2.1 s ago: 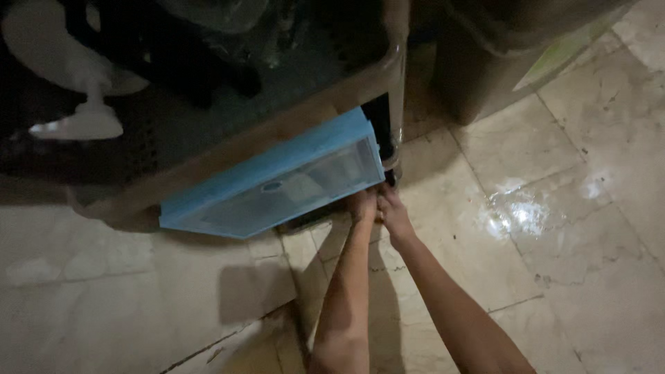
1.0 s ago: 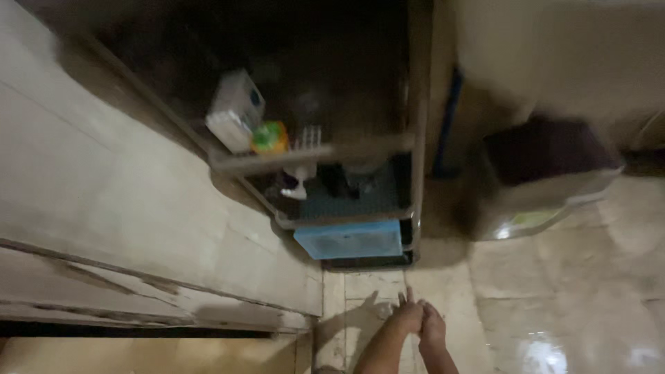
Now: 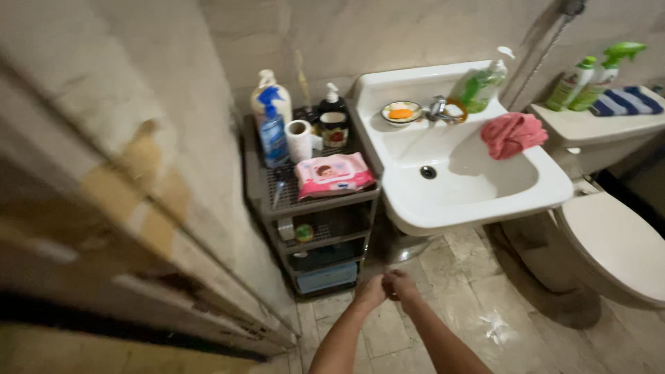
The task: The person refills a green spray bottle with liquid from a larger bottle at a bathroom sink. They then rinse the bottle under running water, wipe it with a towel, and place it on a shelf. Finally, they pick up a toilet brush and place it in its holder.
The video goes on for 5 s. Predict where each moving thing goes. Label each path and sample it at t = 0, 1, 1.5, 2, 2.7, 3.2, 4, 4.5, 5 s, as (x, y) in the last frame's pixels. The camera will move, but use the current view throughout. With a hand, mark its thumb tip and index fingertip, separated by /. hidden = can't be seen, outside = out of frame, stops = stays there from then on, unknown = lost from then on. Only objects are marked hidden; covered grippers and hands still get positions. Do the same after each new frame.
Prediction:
pink wet wipes pack: (335, 175) (334, 179) (313, 185) (319, 189) (334, 164) stops
black-handled scissors: (277, 189) (277, 189) (277, 189) (277, 189) (277, 189) (279, 179) (267, 174) (259, 173) (260, 174)
left hand: (389, 288)/(387, 280) (314, 176)/(295, 186) (284, 199)/(276, 195) (288, 197)/(283, 201) (325, 178)/(301, 161) (281, 192)/(282, 197) (278, 193)/(275, 192) (272, 189)/(274, 194) (304, 143)/(301, 144)
right hand: (386, 275)/(383, 276) (356, 211)/(349, 209) (349, 209)/(327, 208) (344, 197)/(348, 191) (346, 190)/(357, 170) (334, 220)/(329, 208) (330, 203)/(328, 195) stops

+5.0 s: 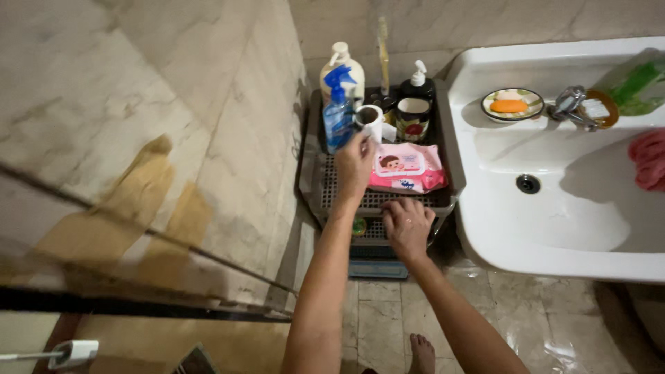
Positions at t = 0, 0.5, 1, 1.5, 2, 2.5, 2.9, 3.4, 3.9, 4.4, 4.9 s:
black-handled scissors: (319, 162) (321, 163) (322, 164) (327, 174) (327, 174) (327, 174) hidden hidden hidden hidden hidden
left hand: (370, 139)/(368, 138) (370, 133)/(369, 132) (329, 172)/(331, 176) (358, 251)/(353, 252) (355, 249)/(353, 238) (359, 226)/(358, 222) (354, 255)/(351, 252) (334, 335)/(324, 340) (374, 339)/(365, 343) (520, 348)/(508, 345) outside
right hand: (385, 212)/(385, 208) (382, 218)/(386, 208) (366, 217)/(358, 204) (411, 229)/(404, 227) (384, 257)/(381, 251) (365, 234)/(370, 232) (360, 243)/(364, 251) (321, 322)/(327, 322) (369, 318)/(370, 318) (513, 329)/(516, 331) outside

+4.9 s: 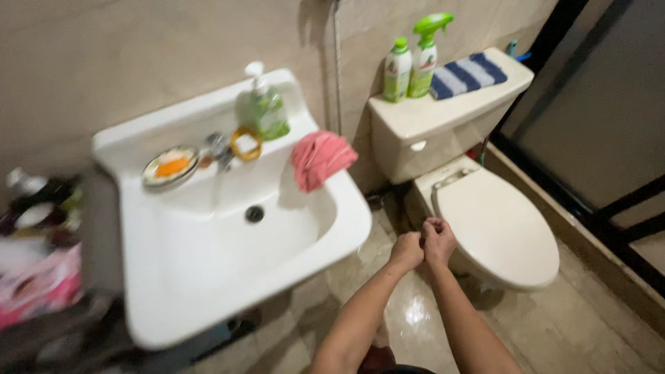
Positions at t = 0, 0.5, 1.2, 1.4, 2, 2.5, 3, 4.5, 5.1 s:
green and white spray bottle: (422, 71) (422, 71) (415, 71) (415, 69) (447, 151) (430, 252) (348, 331) (233, 216) (210, 210)
white and green refill bottle: (397, 74) (397, 74) (395, 75) (393, 73) (422, 180) (380, 307) outside (180, 236) (237, 190)
green trigger spray head: (432, 25) (432, 25) (426, 27) (425, 27) (468, 107) (444, 212) (340, 304) (220, 191) (212, 170)
green bottle cap: (400, 45) (400, 45) (396, 53) (394, 52) (424, 152) (366, 298) outside (163, 218) (235, 163)
left hand: (422, 246)/(422, 244) (425, 150)/(424, 151) (406, 75)/(385, 61) (405, 71)/(385, 58) (435, 180)/(412, 155) (383, 303)/(359, 296) outside (185, 222)/(176, 211) (245, 168)/(246, 160)
right hand: (428, 222)/(430, 222) (429, 124)/(432, 128) (405, 64)/(418, 57) (405, 65)/(418, 57) (448, 138)/(457, 123) (424, 237)/(428, 216) (340, 323)/(338, 300) (225, 218)/(229, 199) (260, 207)/(267, 171)

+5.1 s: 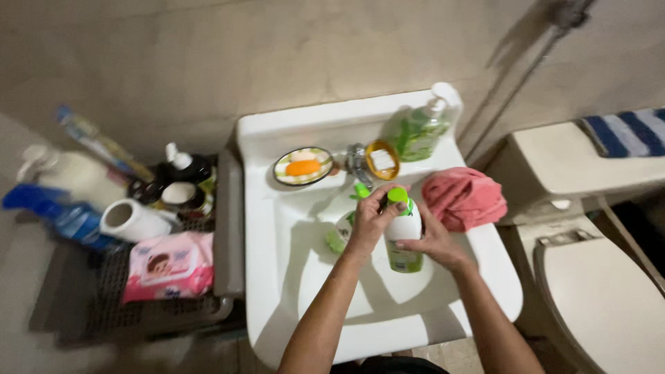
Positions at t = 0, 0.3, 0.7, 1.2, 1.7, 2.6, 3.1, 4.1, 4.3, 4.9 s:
green and white spray bottle: (342, 233) (342, 233) (342, 233) (342, 233) (361, 231) (357, 248) (365, 260) (364, 232) (356, 236) (354, 231)
white and green refill bottle: (403, 235) (417, 217) (418, 228) (409, 238) (416, 249) (363, 255) stops
green trigger spray head: (361, 192) (361, 192) (361, 192) (361, 192) (392, 200) (363, 216) (361, 217) (382, 204) (370, 212) (363, 214)
green bottle cap: (397, 196) (400, 197) (410, 205) (425, 219) (437, 231) hidden hidden hidden hidden hidden
left hand: (406, 205)/(404, 192) (419, 203)/(390, 187) (410, 207)/(405, 199) (415, 229)/(408, 221) (379, 238)/(363, 210) (368, 252)/(351, 221) (369, 260)/(364, 220) (383, 238)/(353, 207) (362, 248)/(349, 203) (366, 236)/(352, 202)
right hand: (400, 245)/(407, 201) (401, 233)/(423, 194) (407, 245)/(415, 204) (403, 257)/(409, 217) (418, 268)/(416, 232) (357, 228)/(367, 211) (359, 231)/(355, 216) (372, 210)/(375, 199) (366, 218)/(367, 206) (359, 221)/(360, 206)

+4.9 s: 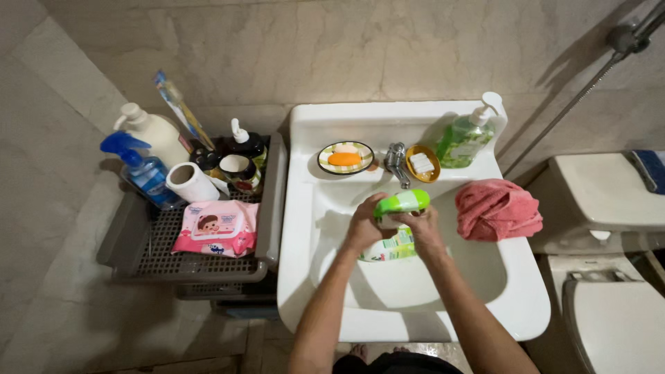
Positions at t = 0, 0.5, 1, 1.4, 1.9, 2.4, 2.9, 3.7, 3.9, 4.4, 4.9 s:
green and white spray bottle: (389, 221) (393, 216) (390, 208) (389, 220) (358, 208) (358, 208) (344, 216) (365, 223) (379, 224) (384, 216) (390, 217)
white and green refill bottle: (390, 247) (390, 247) (390, 247) (390, 247) (390, 247) (390, 247) (383, 248) (430, 227) (444, 200) (432, 176) (438, 174)
green trigger spray head: (402, 204) (420, 193) (420, 187) (436, 197) (523, 204) (378, 287) (372, 288) stops
left hand: (397, 232)/(387, 197) (405, 226)/(384, 194) (405, 226)/(388, 192) (401, 233)/(385, 200) (370, 222)/(351, 194) (371, 218)/(350, 191) (358, 228)/(332, 202) (376, 238)/(355, 206) (386, 239)/(369, 208) (393, 233)/(376, 200) (399, 237)/(384, 202)
right hand: (393, 216)/(395, 202) (401, 202)/(409, 194) (415, 205)/(409, 188) (405, 193)/(411, 191) (476, 190)/(474, 191) (402, 278)/(387, 279) (394, 260)/(392, 237) (431, 255)/(429, 211) (463, 218)/(447, 181) (462, 181)/(433, 161) (458, 176)/(429, 162)

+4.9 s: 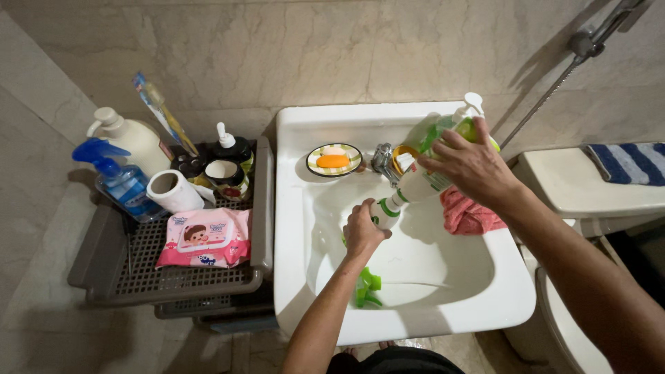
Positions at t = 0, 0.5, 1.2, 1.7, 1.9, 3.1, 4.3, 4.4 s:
green and white spray bottle: (382, 215) (388, 214) (388, 218) (389, 217) (385, 217) (391, 224) (414, 214) (414, 214)
white and green refill bottle: (439, 168) (438, 163) (427, 163) (421, 161) (422, 163) (421, 165) (477, 156) (478, 157)
left hand: (390, 235)/(374, 202) (395, 232)/(379, 201) (397, 234)/(379, 204) (397, 232)/(380, 202) (395, 232)/(377, 202) (403, 236)/(386, 207) (422, 228)/(408, 195) (421, 228)/(407, 195)
right hand: (447, 172)/(419, 159) (442, 169)/(417, 159) (428, 171)/(414, 165) (431, 169)/(407, 159) (427, 169)/(410, 161) (415, 170)/(405, 160) (459, 162)/(448, 157) (461, 163)/(447, 156)

